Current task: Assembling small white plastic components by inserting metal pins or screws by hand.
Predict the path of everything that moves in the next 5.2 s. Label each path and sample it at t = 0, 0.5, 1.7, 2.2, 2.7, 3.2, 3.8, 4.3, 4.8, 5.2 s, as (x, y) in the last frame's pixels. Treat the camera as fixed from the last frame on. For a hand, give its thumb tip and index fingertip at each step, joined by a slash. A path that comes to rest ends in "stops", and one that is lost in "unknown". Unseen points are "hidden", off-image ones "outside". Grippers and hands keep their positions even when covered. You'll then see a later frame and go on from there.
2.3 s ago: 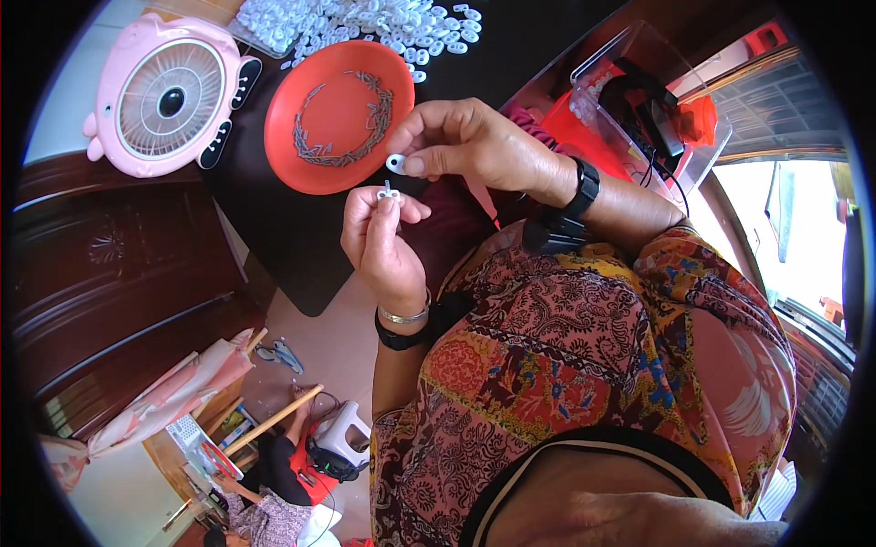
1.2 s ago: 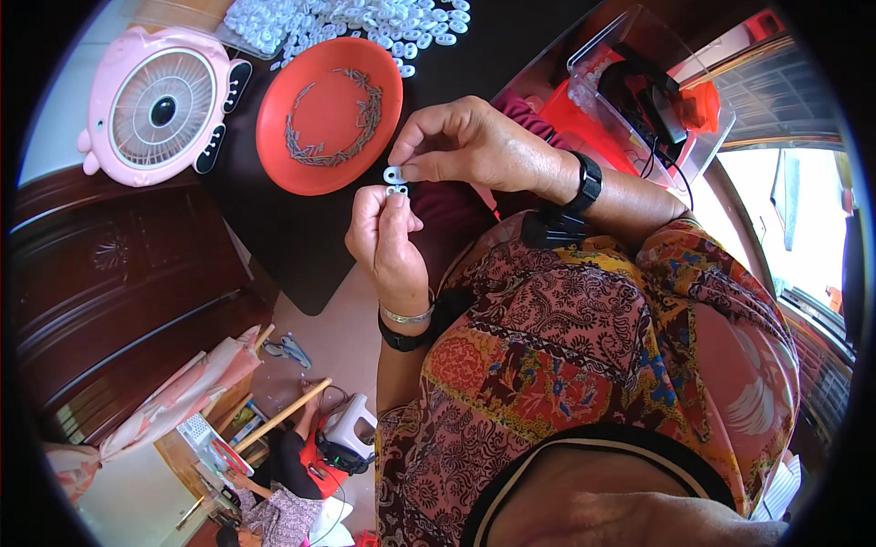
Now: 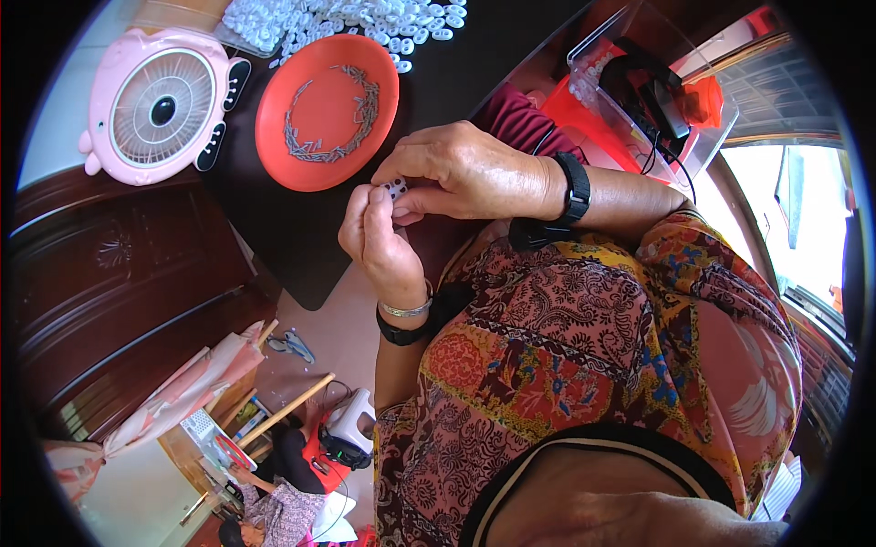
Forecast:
small white plastic piece: hidden hidden hidden hidden (406, 183) (389, 193) (384, 202) (396, 197) stops
left hand: (371, 185)/(397, 201) (382, 197)/(404, 214) (356, 212)/(377, 219) (362, 206)/(388, 211) (390, 184)/(419, 186) (392, 197)/(406, 197) (385, 208)/(403, 215) (394, 203)/(413, 211) stops
right hand: (406, 212)/(387, 185) (412, 217)/(398, 200) outside outside (427, 188)/(414, 183) (414, 200)/(394, 194) (380, 168)/(366, 168) (373, 38)/(372, 36) (369, 29)/(371, 27) (376, 28)/(378, 23)

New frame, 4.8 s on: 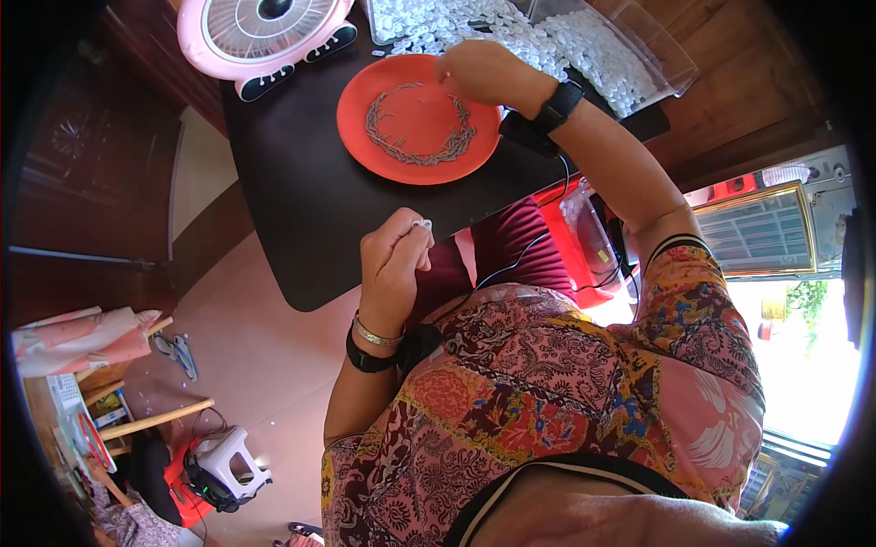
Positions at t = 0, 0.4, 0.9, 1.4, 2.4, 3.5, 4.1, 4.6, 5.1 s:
red plastic plate: (418, 119) (418, 119) (418, 119) (418, 119) (418, 119) (418, 119) (418, 119) (398, 117) (365, 173)
small white plastic piece: (423, 224) (426, 225) (424, 225) (423, 214) (445, 222) (447, 229) (433, 218) (426, 227) (424, 255)
small metal pin: hidden hidden hidden hidden (456, 215) (451, 224) (437, 210) (429, 220) (427, 247)
left hand: (419, 229)/(426, 247) (422, 231)/(425, 249) (422, 229)/(425, 247) (422, 220)/(431, 237) (446, 224)/(445, 241) (450, 227)/(442, 246) (434, 220)/(436, 239) (426, 227)/(429, 248) (423, 257)/(423, 274)
right hand: (451, 80)/(450, 80) (455, 83)/(458, 80) (461, 83)/(457, 80) (458, 141)/(446, 138) (463, 209)/(455, 216) (456, 216)/(456, 218) (462, 180)/(457, 175) (447, 168)/(443, 155) (432, 204)/(420, 186)

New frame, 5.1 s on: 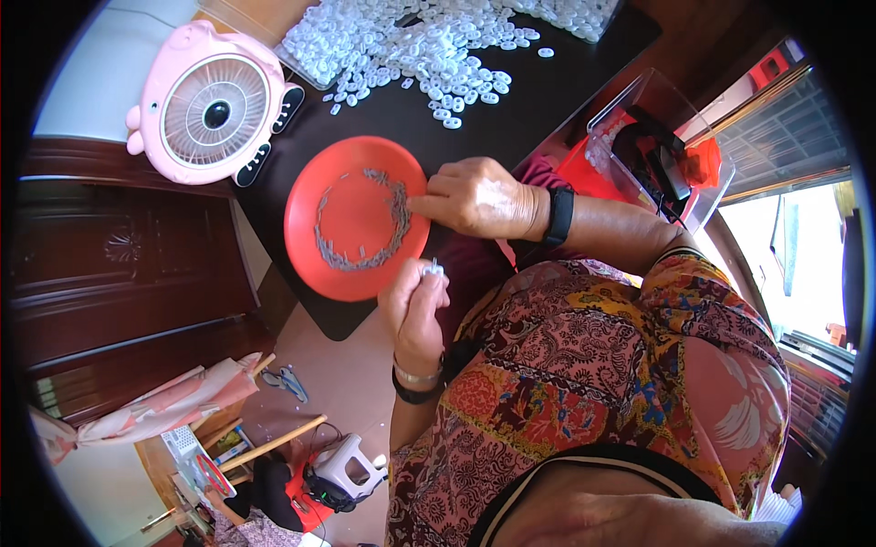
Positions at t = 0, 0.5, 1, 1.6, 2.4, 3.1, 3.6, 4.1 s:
red plastic plate: (357, 217) (346, 292) (365, 201) (379, 158) stops
small white plastic piece: (433, 271) (412, 332) (417, 311) (435, 278) (429, 249) (397, 220) (418, 228) (429, 222)
small metal pin: (434, 263) (414, 325) (420, 305) (438, 270) (416, 239) (395, 211) (416, 221) (429, 215)
small white plastic piece: hidden hidden (316, 153) (316, 153) (384, 153) (459, 160) (433, 214) (443, 207)
left hand: (431, 274)/(438, 287) (414, 335)/(419, 342) (415, 314)/(423, 322) (431, 284)/(439, 289) (426, 259)/(435, 264) (394, 223)/(411, 232) (412, 230)/(430, 236) (422, 225)/(437, 230)
right hand: (437, 213)/(418, 203) (418, 282)/(399, 275) (438, 201)/(429, 194) (328, 137)/(327, 127) (341, 96)/(344, 91) (467, 158)/(447, 152) (444, 215)/(424, 208) (454, 213)/(434, 206)

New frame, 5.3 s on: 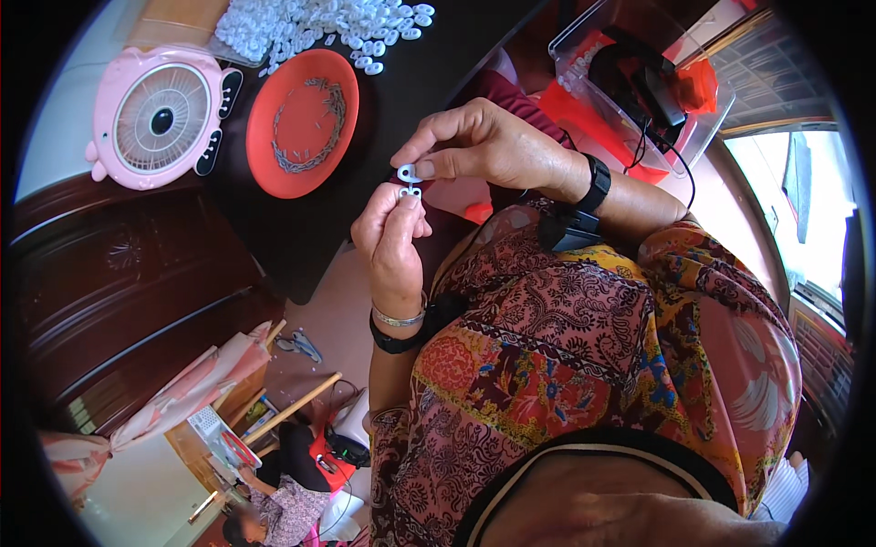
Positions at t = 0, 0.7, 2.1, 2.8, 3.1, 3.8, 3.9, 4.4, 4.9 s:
small white plastic piece: hidden hidden hidden hidden hidden (342, 30) (343, 83) (407, 196) (396, 207)
left hand: (407, 197)/(417, 215) (403, 181)/(424, 192) (405, 191)/(412, 188) (394, 199)/(421, 193) (397, 204)/(425, 200) (389, 215)/(419, 209) (386, 211)/(411, 201) (407, 202)/(423, 204) (396, 211)/(408, 218)
right hand: (417, 171)/(398, 166) (427, 193)/(404, 164) (422, 212)/(409, 184) unknown

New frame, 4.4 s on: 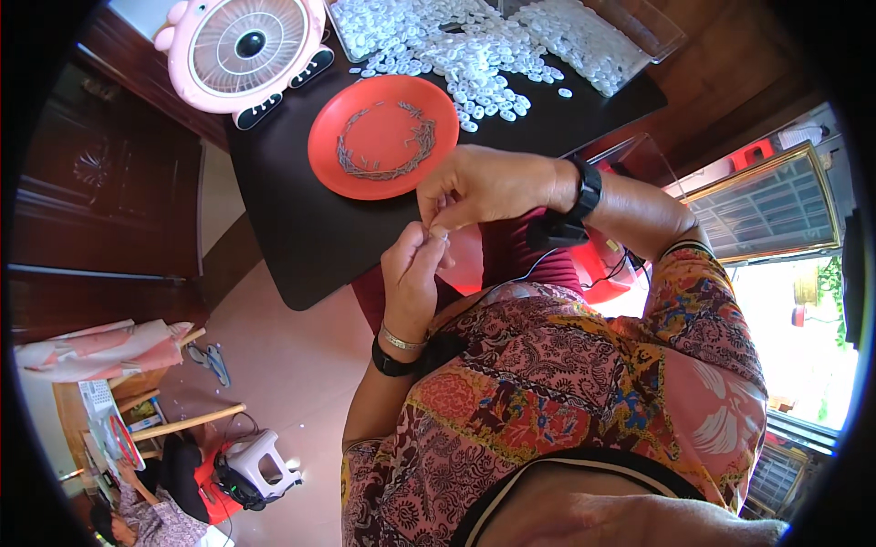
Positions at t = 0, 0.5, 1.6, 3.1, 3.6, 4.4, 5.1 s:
small white plastic piece: (438, 232) (422, 238) (411, 235) (445, 243) (447, 246) (422, 235) (421, 234)
small metal pin: hidden hidden hidden (453, 237) (444, 233) (429, 227) (426, 227)
small white plastic piece: hidden hidden (471, 125) (471, 125) (471, 125) (463, 126) (472, 156)
left hand: (434, 238)/(444, 246) (421, 242)/(429, 252) (408, 238)/(420, 246) (443, 243)/(439, 259) (447, 246)/(443, 261) (419, 239)/(428, 253) (415, 236)/(427, 248)
right hand: (437, 227)/(437, 223) (411, 136)/(416, 134) (441, 189)/(446, 191) (459, 236)/(466, 235) (467, 243)/(473, 241) (467, 132)/(463, 119) (476, 155)/(460, 148)

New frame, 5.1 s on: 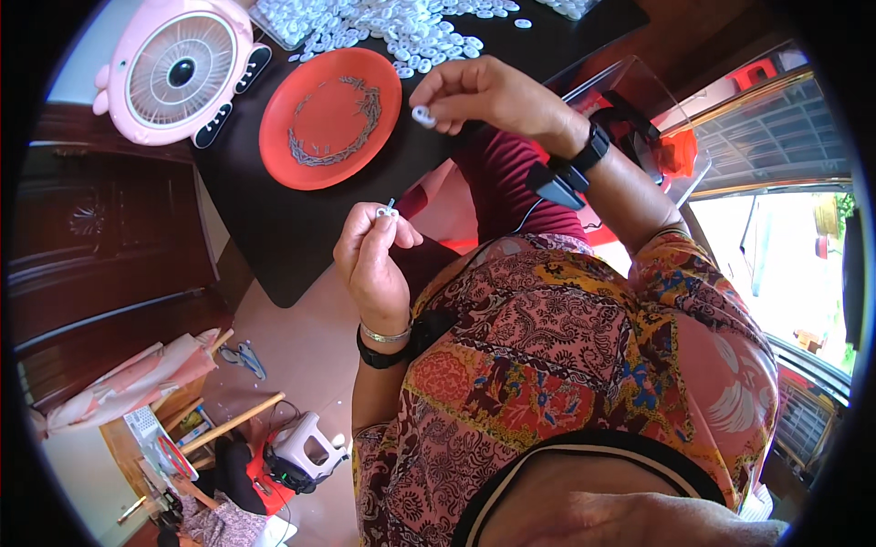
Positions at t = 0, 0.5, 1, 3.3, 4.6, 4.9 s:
small white plastic piece: (386, 213) (390, 203) (392, 204) (408, 200) hidden hidden
small white plastic piece: (424, 116) (413, 171) (410, 174) (410, 190) hidden hidden
left hand: (380, 217)/(396, 225) (386, 206)/(399, 216) (387, 207)/(400, 217) (383, 191)/(406, 205) (389, 209)/(416, 208) (392, 209)/(418, 209)
right hand: (431, 113)/(414, 109) (422, 169)/(396, 160) (419, 171)/(394, 166) (410, 213)/(391, 184) outside outside

